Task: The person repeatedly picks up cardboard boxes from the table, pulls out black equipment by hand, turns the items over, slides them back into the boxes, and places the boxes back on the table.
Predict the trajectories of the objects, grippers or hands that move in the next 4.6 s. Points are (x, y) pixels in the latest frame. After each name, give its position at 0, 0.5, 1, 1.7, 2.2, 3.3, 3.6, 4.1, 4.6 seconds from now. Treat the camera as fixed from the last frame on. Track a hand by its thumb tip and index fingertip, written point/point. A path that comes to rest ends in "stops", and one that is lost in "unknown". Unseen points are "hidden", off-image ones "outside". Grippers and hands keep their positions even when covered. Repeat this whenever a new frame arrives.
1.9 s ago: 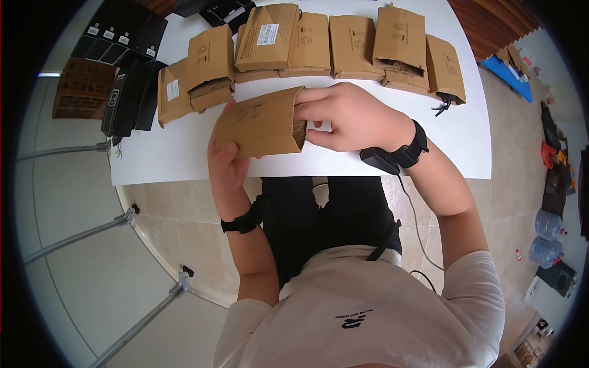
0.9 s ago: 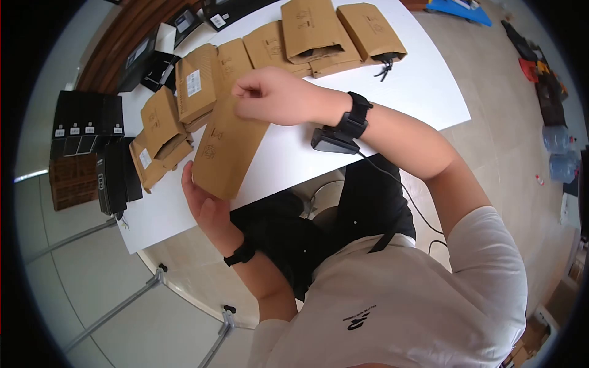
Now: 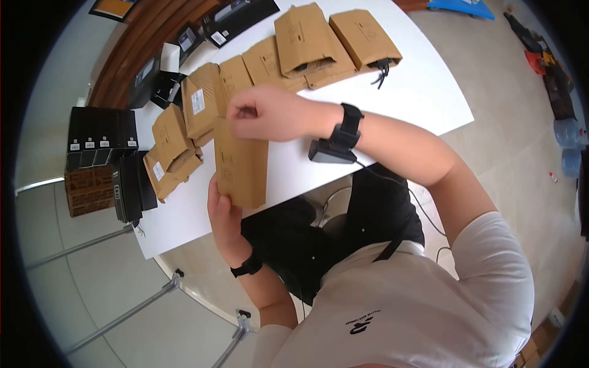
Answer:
brown cardboard box: (241, 163) (227, 163) (176, 98) (258, 65) (248, 71) stops
striped cardboard box with label: (202, 99) (202, 99) (202, 99) (202, 99) (202, 99) (201, 94) (193, 98) (186, 178) (204, 183)
black drawstring pouch: hidden hidden hidden hidden hidden hidden hidden (180, 134) (220, 150)
left hand: (215, 194)/(226, 169) (222, 192)/(226, 175) (165, 127)/(175, 125) (261, 76)/(252, 100) (190, 97)/(178, 104) (221, 114)/(184, 112) (209, 122)/(169, 112) (200, 210)/(160, 179) (202, 220)/(165, 187)
right hand: (232, 131)/(237, 131) (229, 131)/(229, 121) (253, 165)/(280, 150) (262, 190)/(281, 185) (252, 163)/(274, 148) (242, 168)/(269, 150) (240, 161)/(263, 147) (223, 124)/(235, 128) (231, 169)/(215, 143)

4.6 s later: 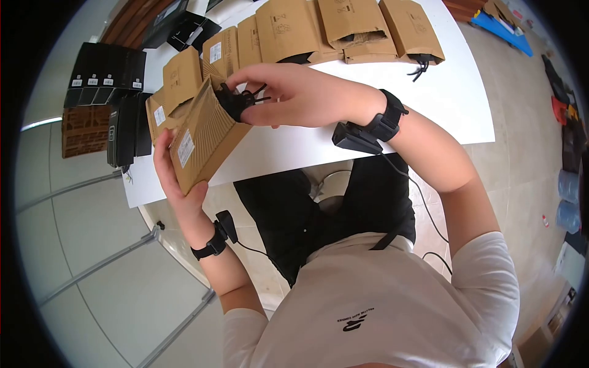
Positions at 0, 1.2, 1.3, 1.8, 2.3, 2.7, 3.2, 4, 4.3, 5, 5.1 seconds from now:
striped cardboard box with label: (208, 134) (178, 158) (172, 160) (183, 143) (193, 164) (192, 164) (213, 147) (237, 125) (237, 120) (215, 121) (183, 110)
black drawstring pouch: (237, 100) (235, 92) (238, 82) (246, 75) (241, 94) (243, 110) (256, 104) (246, 85) (245, 90) (220, 78) hidden
left hand: (198, 174)/(165, 132) (164, 193)/(144, 156) (160, 205)/(148, 157) (162, 182)/(170, 143) (176, 202)/(167, 156) (174, 197)/(163, 169) (216, 187)/(179, 150) (249, 162)/(207, 126) (257, 152)/(213, 125) (240, 153)/(196, 133) (215, 137)/(172, 126)
right hand: (247, 122)/(233, 92) (259, 58)/(243, 61) (267, 44)/(242, 50) (267, 40)/(238, 58) (269, 41)/(242, 52) (263, 58)/(242, 71) (242, 83)/(233, 89) (252, 85)/(239, 76) (256, 92)/(244, 88) (260, 81)/(250, 75) (257, 80)/(251, 74)

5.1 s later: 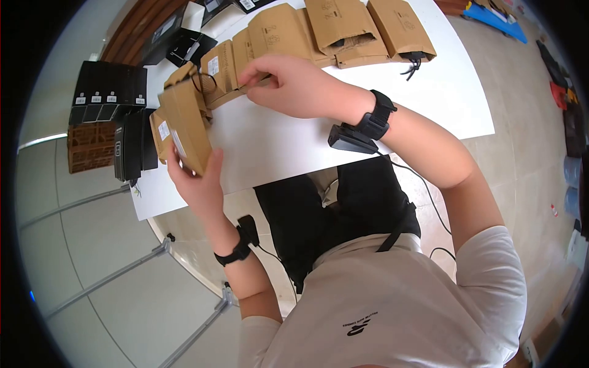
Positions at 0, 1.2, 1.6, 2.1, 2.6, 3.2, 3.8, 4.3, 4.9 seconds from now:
striped cardboard box with label: (186, 124) (226, 59) stops
brown cardboard box: (180, 74) (183, 91) (186, 85) (182, 87) (178, 107) (236, 142) (288, 182) (228, 159) (230, 140)
black strap bundle: hidden hidden hidden hidden hidden hidden hidden (244, 154) (261, 120)
left hand: (219, 148)/(176, 140) (198, 105)/(171, 106) (211, 107)/(174, 89) (206, 100)/(170, 94) (186, 131)/(157, 116) (251, 184)/(212, 140) (224, 166)/(245, 136) (200, 162)/(217, 140) (202, 151)/(223, 136)
right hand: (253, 92)/(248, 86) (257, 122)/(263, 122) (261, 124)/(266, 123) (260, 124)/(268, 124) (262, 125)/(268, 122) (241, 126)/(239, 103) (260, 141)/(256, 139) (240, 112)/(247, 114) (263, 143)/(253, 117)

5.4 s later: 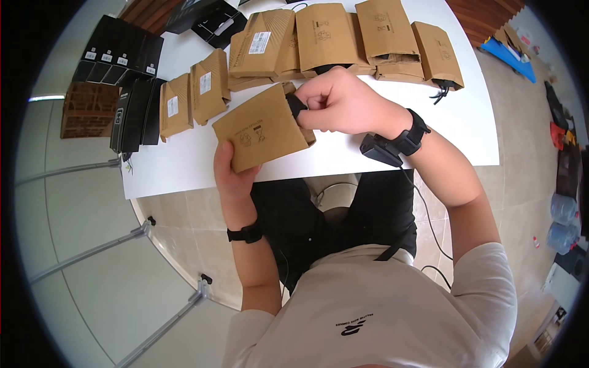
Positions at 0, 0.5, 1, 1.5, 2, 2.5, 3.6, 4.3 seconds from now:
brown cardboard box: (262, 128) (245, 125) (252, 126) (249, 124) (241, 125) (243, 123) (259, 125) (257, 126)
black strap bundle: (295, 106) (279, 95) (298, 96) (301, 89) (295, 84) (304, 76) (310, 96) (308, 109)
left hand: (218, 140)/(240, 124) (211, 145)/(226, 125) (217, 144)/(229, 127) (213, 145)/(227, 128) (209, 147)/(223, 130) (208, 146)/(226, 130) (224, 140)/(235, 127) (222, 143)/(231, 127)
right hand: (303, 118)/(304, 121) (303, 94)/(289, 76) (296, 125)/(272, 79) (298, 90)/(290, 67) (302, 70)/(295, 60) (309, 63)/(299, 51) (291, 101)/(284, 78) (293, 112)/(287, 101)

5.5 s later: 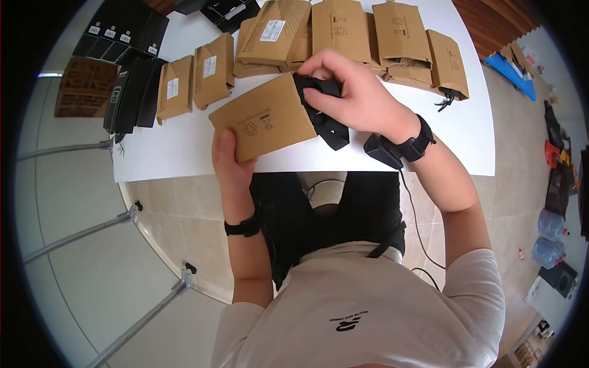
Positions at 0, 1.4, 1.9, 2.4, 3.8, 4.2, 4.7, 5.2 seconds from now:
brown cardboard box: (263, 117) (267, 118) (256, 112) (251, 110) (248, 105) (265, 115) (226, 104) (207, 57)
black strap bundle: (323, 109) (327, 111) (314, 98) (302, 94) (287, 86) hidden hidden hidden
left hand: (221, 128)/(235, 113) (231, 131)/(234, 114) (216, 128)/(229, 113) (213, 127)/(227, 112) (211, 126)/(228, 111) (221, 129)/(234, 115) (205, 130)/(217, 113) (191, 64)/(207, 72)
right hand: (309, 94)/(299, 76) (309, 99)/(300, 83) (309, 86)/(302, 75) (303, 94)/(290, 71) (307, 95)/(297, 80) (302, 102)/(293, 94) (308, 77)/(298, 70) (311, 74)/(302, 73)

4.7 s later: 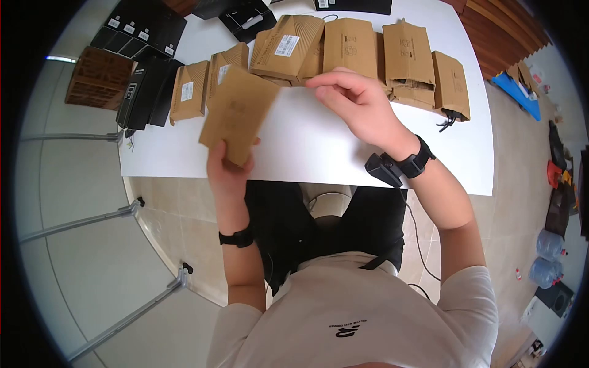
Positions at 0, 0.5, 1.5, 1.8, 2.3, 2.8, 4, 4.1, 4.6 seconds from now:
brown cardboard box: (239, 113) (224, 66) (230, 61) stops
striped cardboard box with label: (190, 91) (190, 91) (190, 91) (188, 80) (190, 84) (182, 111) (283, 133) (284, 133) (271, 131)
left hand: (217, 135)/(230, 120) (208, 71)/(222, 79) (237, 90)/(219, 72) (218, 83)/(202, 68) (201, 98)/(181, 91) (190, 134)/(162, 119) (279, 169)/(253, 117) (280, 170)/(254, 118) (275, 167)/(241, 118)
right hand: (318, 95)/(309, 88) (320, 93)/(312, 91) (320, 97)/(312, 96) (321, 97)/(312, 95) (320, 98)/(312, 97) (321, 96)/(314, 95) (317, 138)/(314, 115) (319, 139)/(318, 118) (328, 112)/(330, 99)

